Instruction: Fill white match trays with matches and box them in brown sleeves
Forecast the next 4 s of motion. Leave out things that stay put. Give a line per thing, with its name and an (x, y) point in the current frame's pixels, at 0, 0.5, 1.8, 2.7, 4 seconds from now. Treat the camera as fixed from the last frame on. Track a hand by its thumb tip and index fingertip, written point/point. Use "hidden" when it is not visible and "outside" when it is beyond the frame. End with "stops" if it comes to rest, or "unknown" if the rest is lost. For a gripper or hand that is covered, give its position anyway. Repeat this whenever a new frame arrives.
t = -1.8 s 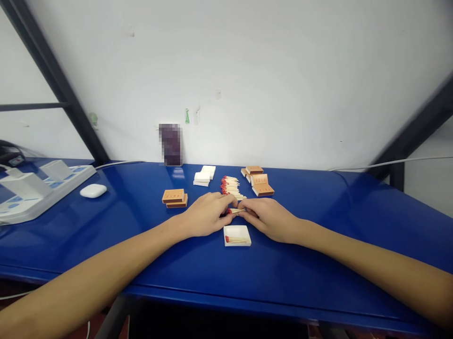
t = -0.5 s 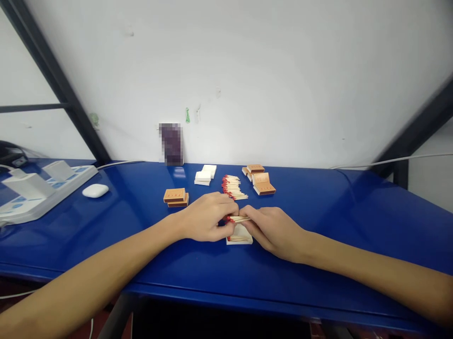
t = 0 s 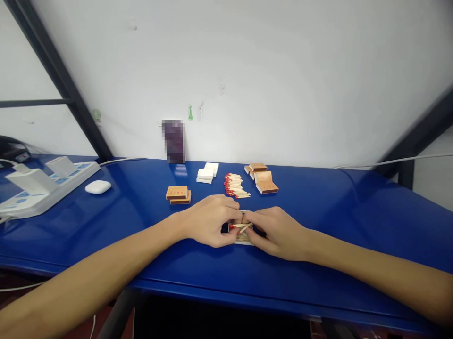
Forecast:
white match tray: (242, 236) (242, 236) (242, 236) (240, 227) (236, 225)
left hand: (235, 230)/(232, 231) (236, 229)/(233, 231) (234, 206)/(233, 212) (235, 236)/(249, 224) (237, 204)/(237, 218)
right hand: (246, 229)/(246, 232) (246, 229)/(247, 234) (250, 209)/(245, 209) (246, 210)/(248, 216) (247, 211)/(248, 213)

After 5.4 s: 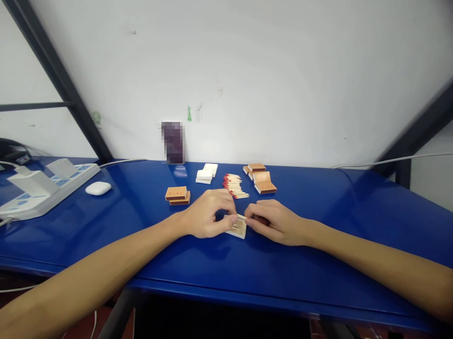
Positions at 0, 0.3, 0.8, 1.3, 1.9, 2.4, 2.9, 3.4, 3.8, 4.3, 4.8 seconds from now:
left hand: (238, 218)/(233, 225) (238, 222)/(232, 228) (240, 233)/(228, 233) (232, 235)/(237, 222) (242, 226)/(241, 216) (224, 201)/(232, 199) (229, 205)/(233, 198) stops
right hand: (246, 221)/(249, 226) (247, 224)/(249, 230) (248, 226)/(254, 234) (245, 223)/(249, 231) (249, 208)/(252, 215) (250, 205)/(242, 202) (249, 206)/(239, 199) (248, 208)/(238, 196) (247, 209)/(236, 196) (248, 208)/(237, 200) (247, 208)/(237, 200)

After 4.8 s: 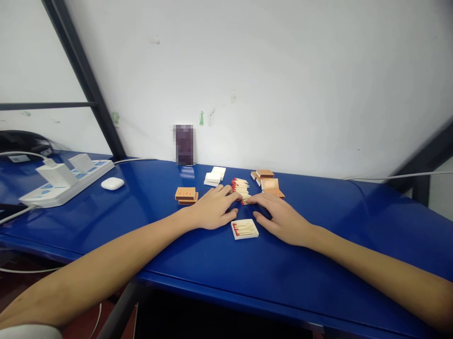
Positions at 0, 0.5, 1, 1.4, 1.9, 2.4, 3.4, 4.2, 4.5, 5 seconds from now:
left hand: (237, 210)/(242, 201) (237, 209)/(243, 201) (238, 210)/(243, 201) (238, 210)/(243, 202) (238, 209)/(243, 202) (238, 210)/(244, 202) (237, 212)/(245, 215) (237, 212)/(248, 214) (237, 212)/(246, 214) (236, 208)/(241, 203)
right hand: (255, 212)/(245, 204) (256, 212)/(244, 204) (255, 213)/(244, 205) (255, 213)/(245, 206) (256, 212)/(246, 205) (256, 213)/(246, 207) (258, 209)/(250, 206) (259, 211)/(250, 209) (259, 211)/(249, 208) (258, 211)/(253, 214)

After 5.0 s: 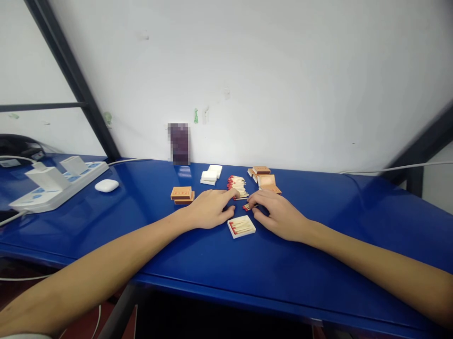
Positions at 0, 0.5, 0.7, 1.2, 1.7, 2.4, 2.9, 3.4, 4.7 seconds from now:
right hand: (255, 209)/(249, 211) (257, 210)/(254, 211) (255, 210)/(257, 214) (251, 213)/(253, 219) (251, 213)/(251, 219) (253, 211)/(245, 205) (252, 212)/(243, 203) (252, 212)/(243, 204) (251, 213)/(242, 207)

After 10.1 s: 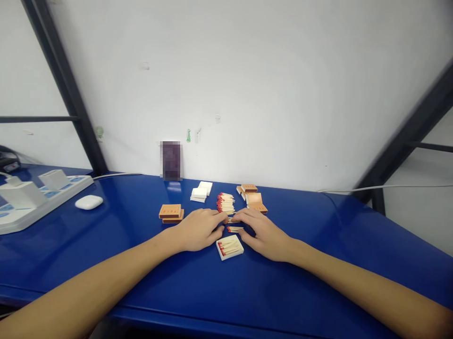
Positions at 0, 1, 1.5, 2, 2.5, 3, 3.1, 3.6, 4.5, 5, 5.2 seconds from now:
left hand: (222, 227)/(222, 228) (228, 229)/(230, 220) (228, 230)/(231, 222) (230, 230)/(229, 227) (229, 231)/(229, 230) (230, 231)/(229, 230) (230, 231)/(229, 230) (230, 231)/(229, 230) (230, 231)/(230, 232) (238, 251)/(223, 231) (233, 260)/(219, 239)
right hand: (239, 230)/(231, 226) (240, 232)/(231, 224) (239, 230)/(233, 226) (239, 229)/(233, 229) stops

